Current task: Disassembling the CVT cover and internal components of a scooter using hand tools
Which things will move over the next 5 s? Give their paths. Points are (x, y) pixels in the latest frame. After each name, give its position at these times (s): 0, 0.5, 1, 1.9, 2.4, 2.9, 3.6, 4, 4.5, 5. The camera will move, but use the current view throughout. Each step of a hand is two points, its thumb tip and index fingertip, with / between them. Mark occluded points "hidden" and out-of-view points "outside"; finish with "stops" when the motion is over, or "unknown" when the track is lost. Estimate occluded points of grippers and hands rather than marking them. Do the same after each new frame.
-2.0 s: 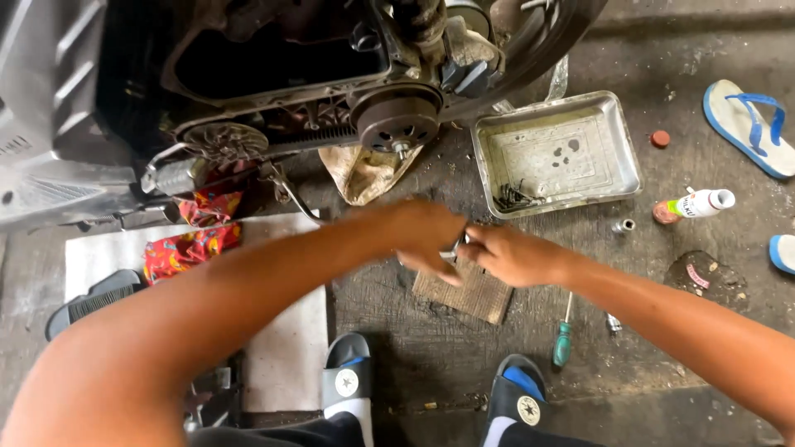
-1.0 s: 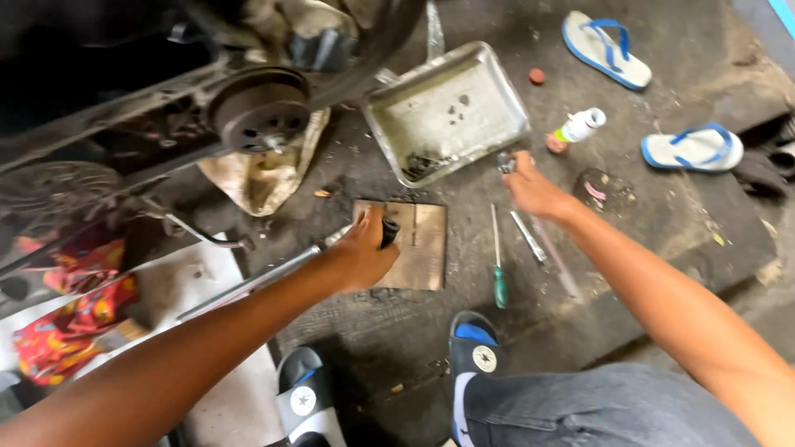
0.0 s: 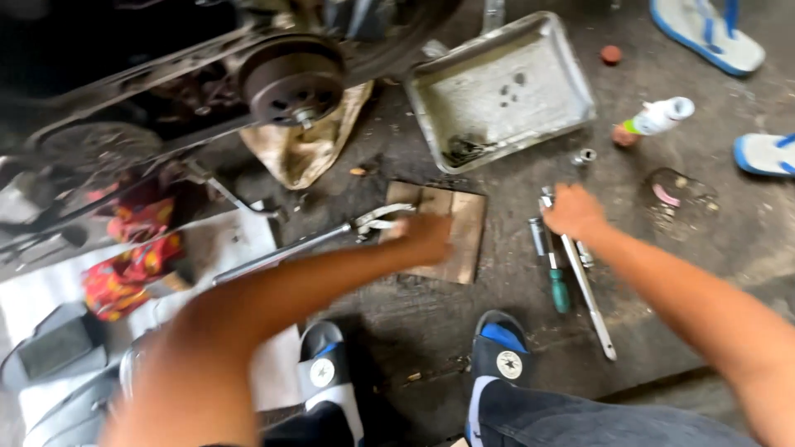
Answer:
Y-shaped pulley holder tool: (318, 238) (333, 240) (338, 232) (309, 217) (285, 249) (288, 237) (292, 241) (292, 239) (281, 244) (283, 239)
long steel breaker bar: (579, 273) (251, 398) stops
left hand: (452, 249)/(441, 232) (322, 258)/(320, 233) (312, 246)/(313, 234) (301, 229)/(294, 222) (195, 263)/(215, 247) (202, 228)/(228, 235) (218, 225)/(240, 228) (226, 223)/(243, 213) (199, 228)/(222, 220) (210, 220)/(231, 218)
right hand: (547, 213)/(559, 200) (380, 238)/(369, 212) (378, 232)/(375, 212) (330, 195)/(339, 188) (222, 261)/(226, 220) (251, 212)/(268, 242) (230, 228)/(244, 251) (222, 241)/(236, 246) (205, 242)/(224, 246) (198, 245)/(213, 243)

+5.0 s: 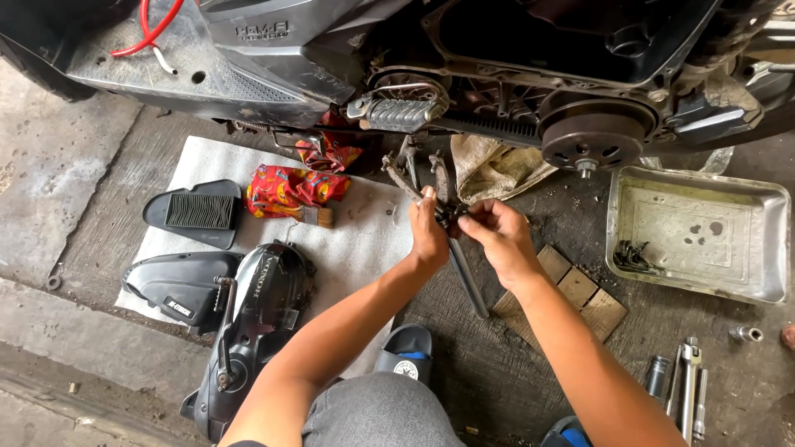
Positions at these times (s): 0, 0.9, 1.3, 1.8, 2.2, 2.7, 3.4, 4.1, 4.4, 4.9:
Y-shaped pulley holder tool: (451, 236) (454, 195) (446, 196) (439, 195) (447, 195) (448, 183) (445, 184) stops
left hand: (425, 190)/(431, 196) (426, 149)/(443, 158) (440, 160)/(439, 148) (445, 173)/(436, 161) (422, 162)/(414, 150) (421, 153)/(425, 146) (416, 151)/(419, 142) (423, 171)/(424, 169) (414, 166)/(427, 176) (419, 169)/(425, 169)
right hand: (457, 212)/(461, 217) (461, 174)/(465, 166) (464, 177)/(470, 158) (453, 192)/(440, 158) (444, 177)/(447, 184) (442, 164)/(445, 168) (440, 170)/(442, 172) (441, 161)/(445, 167) stops

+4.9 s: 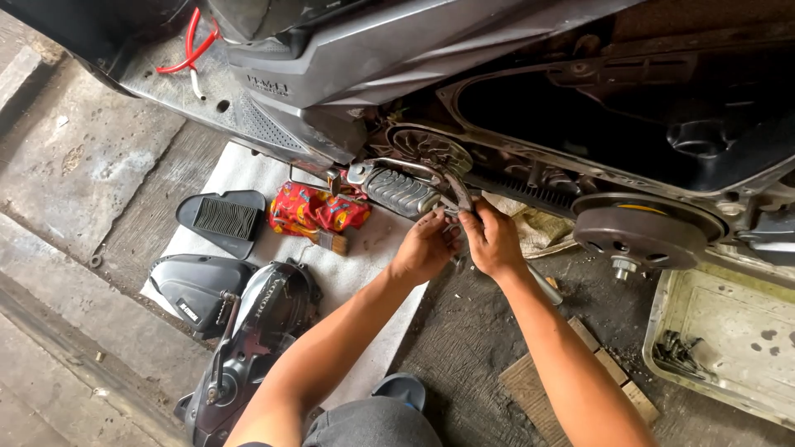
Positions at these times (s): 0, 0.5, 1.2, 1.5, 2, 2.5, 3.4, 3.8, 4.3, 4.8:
Y-shaped pulley holder tool: (470, 214) (474, 212) (475, 207) (474, 207) (482, 218) (497, 248) stops
left hand: (439, 211)/(445, 212) (437, 204)/(449, 214) (439, 207)/(445, 207) (438, 208)/(440, 213) (467, 198)/(446, 185) (435, 192)/(395, 185) outside outside outside outside
right hand: (460, 217)/(464, 213) (462, 209)/(469, 199) (462, 210)/(472, 199) (462, 210)/(468, 201) (466, 224)/(480, 206) outside outside outside outside outside

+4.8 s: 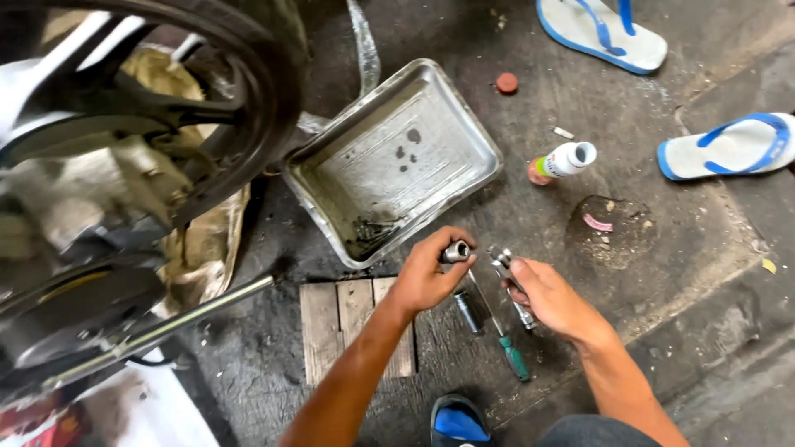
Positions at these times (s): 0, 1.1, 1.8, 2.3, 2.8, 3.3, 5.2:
long steel breaker bar: (528, 296) outside outside (83, 438) (84, 415) (106, 385) (98, 370)
short chrome socket: (456, 252) outside hidden hidden hidden hidden hidden
left hand: (474, 262)/(473, 245) outside outside outside outside outside (111, 391)/(109, 385)
right hand: (514, 256)/(515, 289) outside outside (178, 418)/(217, 386) (190, 395)/(231, 377) (197, 361)/(221, 351) (178, 348)/(203, 334)

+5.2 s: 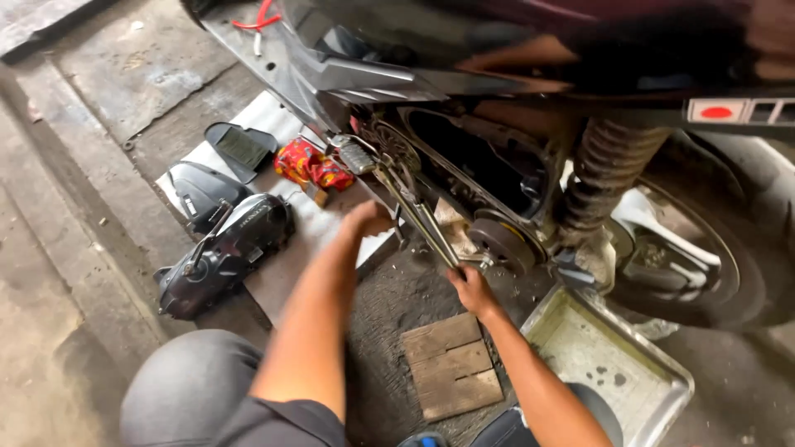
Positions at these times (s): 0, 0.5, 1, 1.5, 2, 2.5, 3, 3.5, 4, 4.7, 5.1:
Y-shaped pulley holder tool: (425, 216) (426, 213) (426, 214) (427, 216) (440, 213) (442, 205) (435, 200) (443, 218) stops
long steel breaker bar: (414, 220) (419, 219) (424, 222) (426, 228) (428, 233) (428, 220) stops
left hand: (380, 217)/(380, 212) (404, 179)/(418, 188) (407, 181)/(387, 173) (418, 181)/(401, 191) (422, 183)/(407, 182) (376, 189)/(390, 190) (445, 203)/(444, 205) (440, 192)/(440, 198) (407, 189)/(432, 197) (402, 182)/(428, 191) (408, 189)/(431, 195)
right hand: (446, 270)/(449, 277) (449, 271)/(451, 281) (455, 273)/(457, 285) (450, 274)/(453, 285) (454, 272)/(461, 294) (456, 265)/(468, 270) (451, 264)/(461, 273) (458, 264)/(463, 286) stops

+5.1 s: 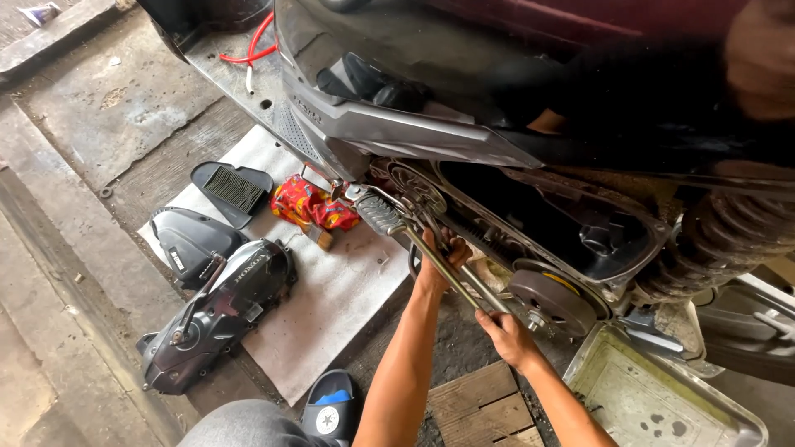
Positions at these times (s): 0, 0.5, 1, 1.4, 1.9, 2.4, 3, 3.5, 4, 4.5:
long steel breaker bar: (445, 271) (444, 272) (444, 270) (446, 274) (447, 275) (440, 279) (498, 384) (455, 365) (423, 357) (423, 357)
short chrome socket: hidden hidden hidden hidden hidden hidden (442, 312) (402, 309) (394, 318) (394, 318)
left hand: (423, 234)/(447, 239) (419, 230)/(450, 241) (421, 225)/(450, 229) (414, 227)/(448, 252) (417, 220)/(453, 231) (426, 224)/(447, 227) (423, 236)/(431, 245) (426, 259)/(416, 245) (391, 187)/(389, 177) (399, 163)/(400, 175)
right hand: (479, 315)/(491, 339) (480, 321)/(492, 346) (485, 321)/(499, 350) (489, 328)/(501, 360) (487, 327)/(495, 352) (478, 325)/(481, 346) (531, 423)/(541, 442) (490, 394)/(502, 404) (421, 254)/(443, 246) (426, 249)/(440, 247)

